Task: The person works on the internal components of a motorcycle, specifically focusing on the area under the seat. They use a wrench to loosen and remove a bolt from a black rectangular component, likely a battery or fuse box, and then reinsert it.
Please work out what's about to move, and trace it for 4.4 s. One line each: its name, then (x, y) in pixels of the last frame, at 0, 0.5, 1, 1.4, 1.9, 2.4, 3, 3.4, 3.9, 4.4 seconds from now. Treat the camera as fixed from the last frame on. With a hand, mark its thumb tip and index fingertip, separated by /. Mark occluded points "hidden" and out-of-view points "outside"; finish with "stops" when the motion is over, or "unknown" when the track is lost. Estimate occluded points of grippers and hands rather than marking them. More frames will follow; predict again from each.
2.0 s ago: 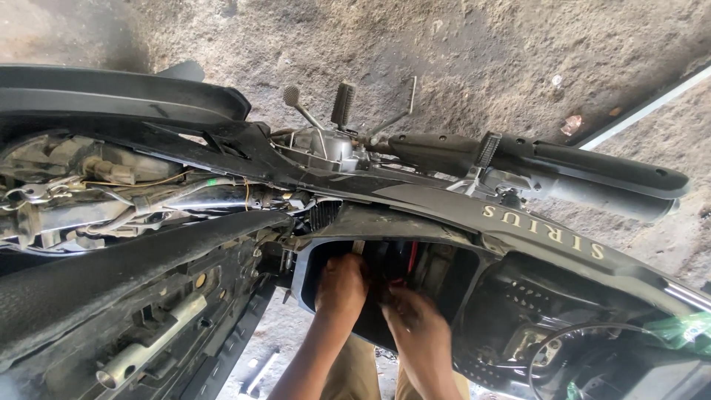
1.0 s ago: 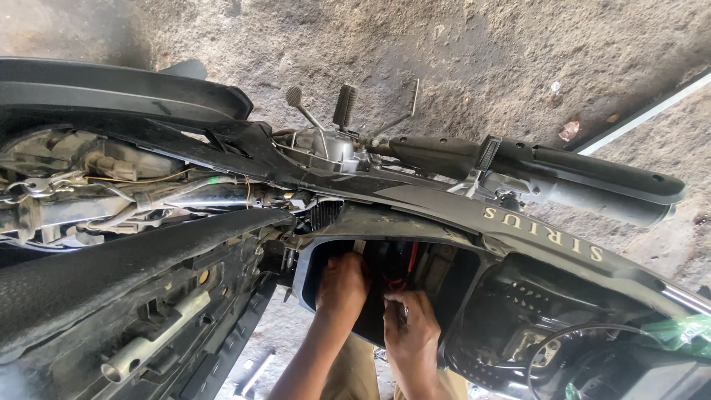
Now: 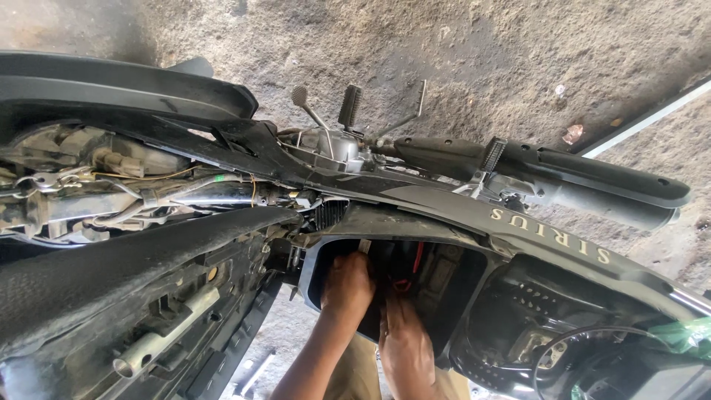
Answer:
metal T-handle socket wrench: (383, 314) (380, 308) (376, 302) (365, 314) (350, 316) (334, 312) (323, 304) (333, 313) (321, 316) (329, 316)
left hand: (365, 275)/(363, 265) (361, 269)/(363, 265) (372, 294)/(365, 290) (346, 330)/(357, 306) (347, 326)/(345, 294) (341, 326)/(336, 305) (325, 323)/(314, 303) (326, 327)/(331, 301) (325, 347)/(342, 322) (342, 333)/(354, 315)
right hand: (387, 313)/(390, 292) (388, 310)/(388, 304) (381, 290)/(372, 279) (384, 286)/(363, 284) (357, 283)/(355, 291) (349, 280)/(343, 282) (347, 277)/(340, 276) (342, 283)/(335, 286) (346, 285)/(338, 287) (350, 285)/(343, 286)

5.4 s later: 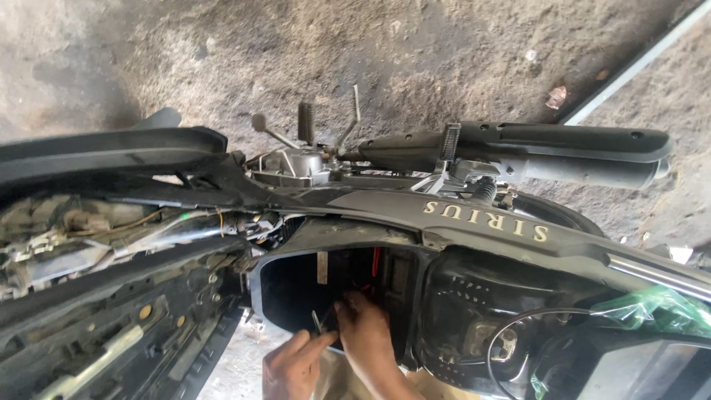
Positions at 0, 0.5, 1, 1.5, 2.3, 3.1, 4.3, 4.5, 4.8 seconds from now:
metal T-handle socket wrench: (319, 322) (343, 327) (371, 312) (355, 310) (362, 291) (367, 289) (366, 284) (365, 284) (362, 275)
left hand: (315, 346)/(330, 331) (338, 337)/(325, 312) (356, 323)/(356, 310) (358, 311)/(358, 299) (377, 271)/(374, 279) (371, 264)/(370, 271) (368, 265)/(369, 273) (363, 263)/(365, 271) (362, 259)/(359, 263)
right hand: (342, 305)/(335, 301) (365, 315)/(357, 307) (372, 304)/(367, 298) (363, 339)/(372, 320) (373, 286)/(378, 289) (367, 310)/(376, 303) (359, 293)/(348, 313) (357, 302)/(368, 296) (354, 317)/(360, 307)

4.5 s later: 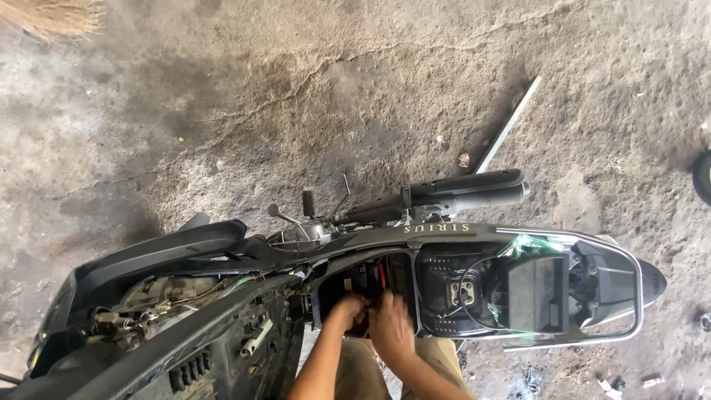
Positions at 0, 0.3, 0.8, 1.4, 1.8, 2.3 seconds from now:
metal T-handle socket wrench: (371, 308) (367, 304) (363, 294) (364, 293) (363, 292) (369, 292)
left hand: (364, 298)/(367, 304) (363, 295)/(361, 299) (367, 286)/(354, 287) (366, 284)/(351, 280) (369, 285)/(351, 280) (364, 282)/(352, 287)
right hand: (372, 313)/(378, 308) (370, 332)/(372, 325) (369, 321)/(369, 321) (367, 317)/(369, 319) (367, 312)/(368, 318) (386, 322)/(387, 317)

